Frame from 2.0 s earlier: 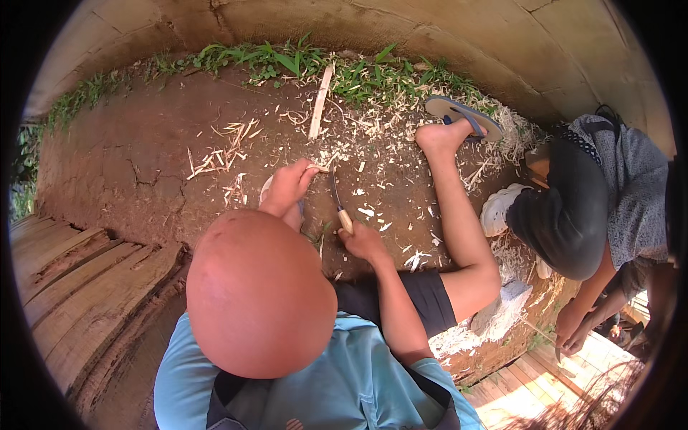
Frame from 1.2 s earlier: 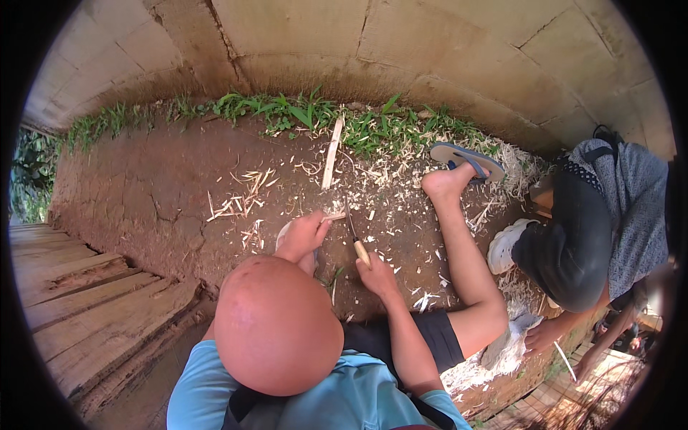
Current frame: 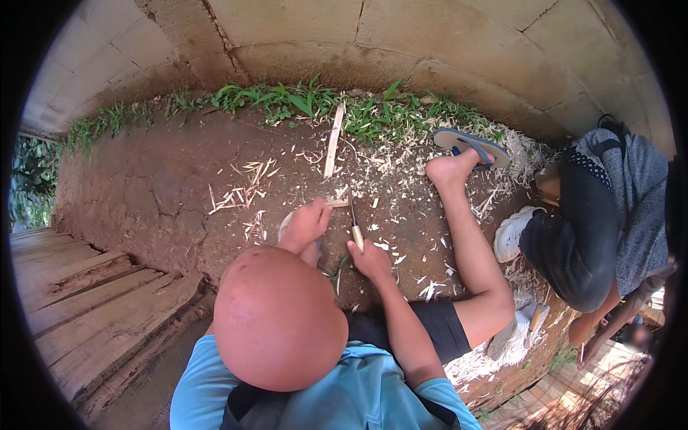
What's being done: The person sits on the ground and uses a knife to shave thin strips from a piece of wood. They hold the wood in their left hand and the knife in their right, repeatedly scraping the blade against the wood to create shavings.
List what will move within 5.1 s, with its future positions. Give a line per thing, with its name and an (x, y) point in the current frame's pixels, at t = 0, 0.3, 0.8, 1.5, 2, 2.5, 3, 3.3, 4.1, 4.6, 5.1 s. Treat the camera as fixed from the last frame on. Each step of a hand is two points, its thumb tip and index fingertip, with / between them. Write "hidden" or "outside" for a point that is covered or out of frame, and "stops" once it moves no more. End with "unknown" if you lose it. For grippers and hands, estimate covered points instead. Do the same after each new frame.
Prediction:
curved knife with wooden handle: (354, 220) (356, 224) (402, 248) (361, 210) (354, 220) (502, 266) (352, 232) (522, 242) (369, 219) (342, 218) (360, 214)
short pale wood stick: (335, 203) (335, 203) (339, 202) (338, 205) (336, 203) (335, 202) (337, 203) (337, 203) (357, 196) (331, 200) (336, 203)
left hand: (329, 207)/(321, 207) (328, 206)/(321, 206) (329, 205)/(322, 206) (328, 207)/(321, 207) (330, 207)/(322, 206) (326, 207)/(319, 207) (331, 208)/(323, 207) (329, 208)/(321, 208) (349, 198)/(346, 195) (319, 205)/(318, 199) (325, 208)/(323, 203)
right hand: (351, 243)/(365, 251) (356, 249)/(371, 254) (367, 245)/(376, 244) (358, 243)/(364, 248) (357, 248)/(371, 253) (424, 255)/(418, 238) (351, 256)/(361, 266) (456, 254)/(450, 247) (360, 243)/(360, 256) (338, 238)/(343, 235) (365, 242)/(375, 235)

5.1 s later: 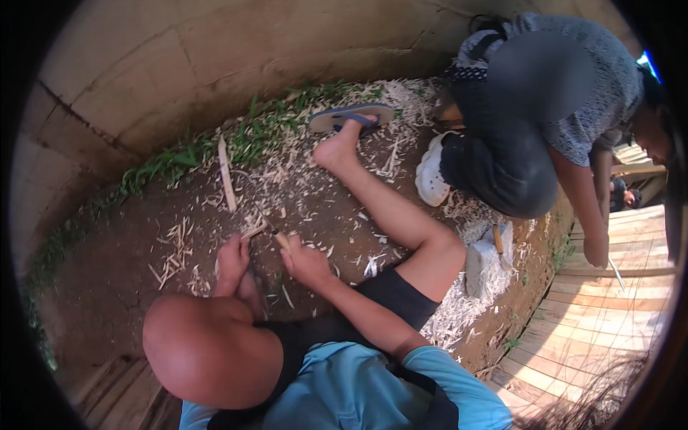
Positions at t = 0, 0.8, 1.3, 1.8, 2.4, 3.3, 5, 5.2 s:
curved knife with wooden handle: (274, 231) (279, 246) (274, 184) (273, 243) (275, 243) (289, 251) (290, 199) (305, 192)
short pale wood stick: (253, 231) (255, 237) (252, 236) (252, 235) (256, 233) (256, 233) (170, 217) (170, 217)
long flat wood strip: (227, 174) (227, 174) (227, 174) (227, 174) (227, 174) (227, 174) (209, 143) (232, 181)
left hand: (245, 241)/(243, 237) (253, 243)/(247, 243) (249, 243)/(244, 244) (251, 243)/(244, 245) (253, 246)/(248, 247) (253, 241)/(245, 243) (190, 145)/(194, 131) (223, 166)/(236, 153)
right hand: (290, 253)/(298, 242) (290, 262)/(302, 256) (278, 225)/(276, 228) (288, 263)/(301, 258) (292, 261)/(304, 256) (298, 278)/(309, 272) (296, 228)/(295, 238) (306, 226)/(307, 228)

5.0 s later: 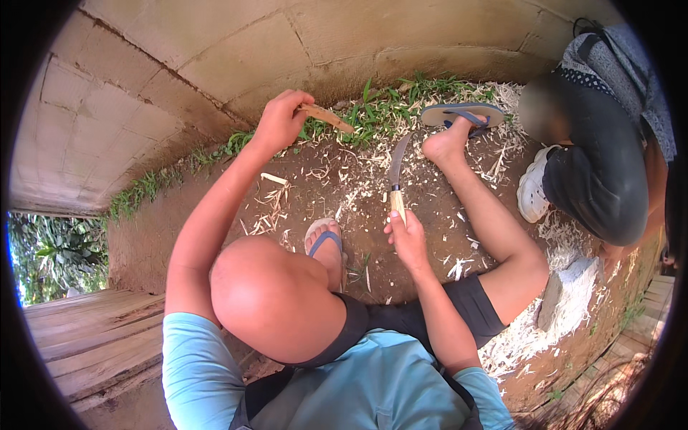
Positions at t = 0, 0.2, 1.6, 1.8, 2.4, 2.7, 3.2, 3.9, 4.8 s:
curved knife with wooden handle: (394, 183) (410, 179) (383, 231) (387, 229) (503, 248) (386, 217) (378, 202) (372, 226) (387, 218)
long flat wood strip: (324, 116) (342, 154) hidden hidden (355, 198) (355, 199) (351, 198) (340, 201) (353, 200)
left hand: (305, 114)/(309, 102) (334, 138)/(348, 128) (352, 214)/(355, 207) (352, 212)/(355, 206) (333, 198)/(340, 190) (332, 198)/(339, 191) (326, 203)/(333, 189) (328, 206)/(322, 195) (329, 214)/(338, 198)
right hand: (394, 212)/(391, 222) (405, 212)/(405, 215) (395, 247)/(407, 240) (393, 252)/(405, 250) (426, 224)/(438, 216) (392, 245)/(404, 243) (389, 230)/(400, 227) (373, 251)/(383, 260) (391, 245)/(401, 240)

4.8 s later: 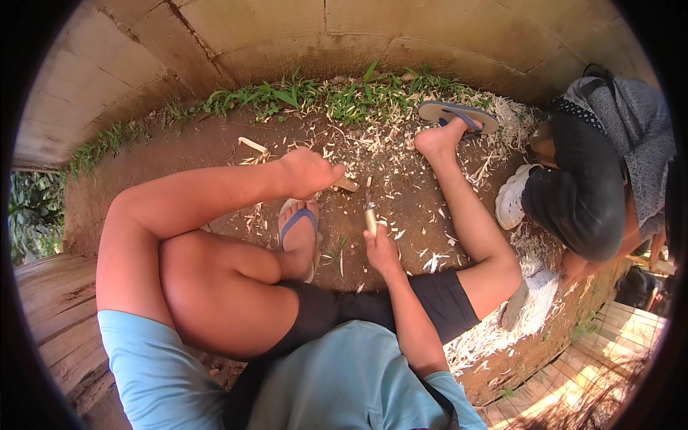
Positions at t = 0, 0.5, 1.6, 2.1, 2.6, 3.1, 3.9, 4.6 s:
curved knife with wooden handle: (369, 203) (370, 196) (511, 258) (363, 208) (397, 202) (363, 206) (361, 190) (357, 199)
left hand: (312, 191)/(325, 175) (314, 175)/(323, 165) (317, 181)/(325, 173) (313, 181)/(321, 172) (319, 182)/(326, 174) (315, 188)/(323, 179) (307, 186)/(315, 178) (319, 191)/(324, 179)
right hand: (371, 231)/(380, 227) (377, 218)/(366, 224) (406, 220)/(421, 208) (360, 230)/(368, 233) (381, 217)/(388, 216) (362, 226)/(371, 228) (365, 212)/(366, 220) (355, 219)/(357, 228)

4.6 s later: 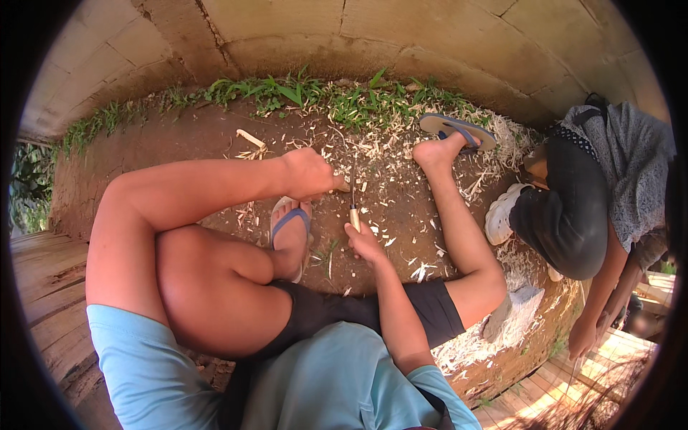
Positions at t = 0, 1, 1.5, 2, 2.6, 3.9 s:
curved knife with wooden handle: (353, 203) (413, 166) (347, 194) (368, 190) (357, 184) (449, 179)
long flat wood strip: (337, 184) (325, 179) (317, 181) (353, 174) (326, 185) (324, 179)
left hand: (318, 192)/(324, 180) (316, 188)/(306, 177) (303, 190)/(292, 179) (345, 186)/(325, 180) (315, 193)/(305, 184) (319, 185)/(303, 177)
right hand: (349, 222)/(350, 232) (402, 209)/(395, 207) (346, 226)/(350, 236) (362, 215)/(367, 225) (354, 216)/(362, 222) (412, 224)/(405, 212)

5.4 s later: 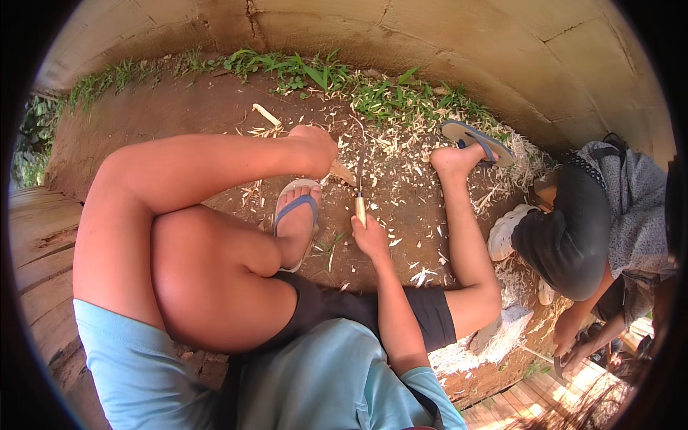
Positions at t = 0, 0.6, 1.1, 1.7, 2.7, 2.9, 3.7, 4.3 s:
curved knife with wooden handle: (359, 190) (522, 300) (360, 197) (387, 196) (357, 206) (359, 203) (366, 206) (355, 189)
long flat wood strip: (338, 170) (335, 168) (341, 173) (340, 171) (341, 172) (343, 173) (350, 177) (339, 175)
right hand: (355, 219)/(361, 225) (448, 235)/(466, 215) (351, 217)/(359, 227) (376, 220)/(389, 216) (355, 227)/(366, 230) (355, 227)/(360, 233) (368, 221)/(379, 223) (356, 220)/(367, 216)

